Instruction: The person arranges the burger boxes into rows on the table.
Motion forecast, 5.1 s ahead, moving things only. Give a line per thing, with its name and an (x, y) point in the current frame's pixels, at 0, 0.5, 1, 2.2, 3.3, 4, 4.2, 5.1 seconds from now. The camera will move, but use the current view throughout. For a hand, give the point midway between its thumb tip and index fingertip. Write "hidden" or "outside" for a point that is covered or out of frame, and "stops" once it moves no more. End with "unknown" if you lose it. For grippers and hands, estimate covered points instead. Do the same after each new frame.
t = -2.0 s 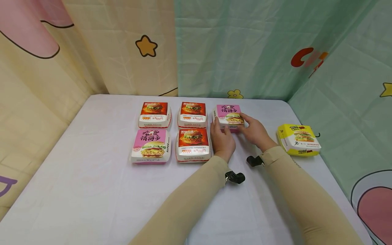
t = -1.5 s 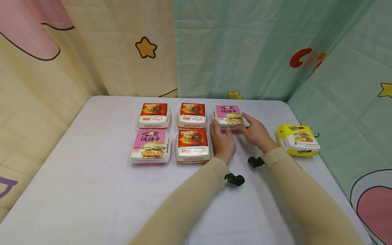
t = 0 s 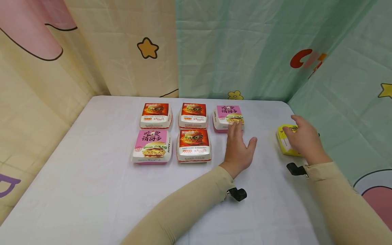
yellow burger box: (296, 140) (297, 140) (297, 140) (285, 143) (280, 143) (275, 144) (271, 144) (254, 145)
left hand: (249, 129) (257, 135) (260, 138) (271, 148) unknown
right hand: (289, 121) (308, 130) (309, 132) (296, 135) (291, 134) (285, 135) (280, 136) (263, 137)

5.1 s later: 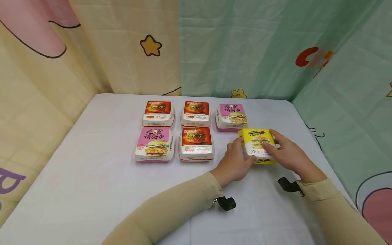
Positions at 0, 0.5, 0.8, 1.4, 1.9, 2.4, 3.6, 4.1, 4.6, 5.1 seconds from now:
yellow burger box: (257, 145) (249, 146) (244, 145) (240, 145) stops
left hand: (249, 148) (240, 147) (236, 147) (233, 146) (231, 142) stops
right hand: (266, 136) (256, 138) (252, 138) (248, 140) (246, 140) stops

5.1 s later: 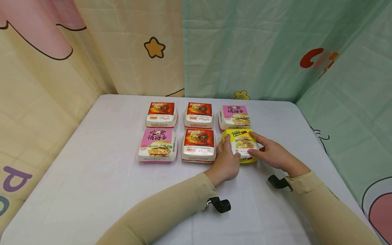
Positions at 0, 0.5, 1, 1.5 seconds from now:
left hand: (234, 143) (234, 144) (237, 144) (244, 146)

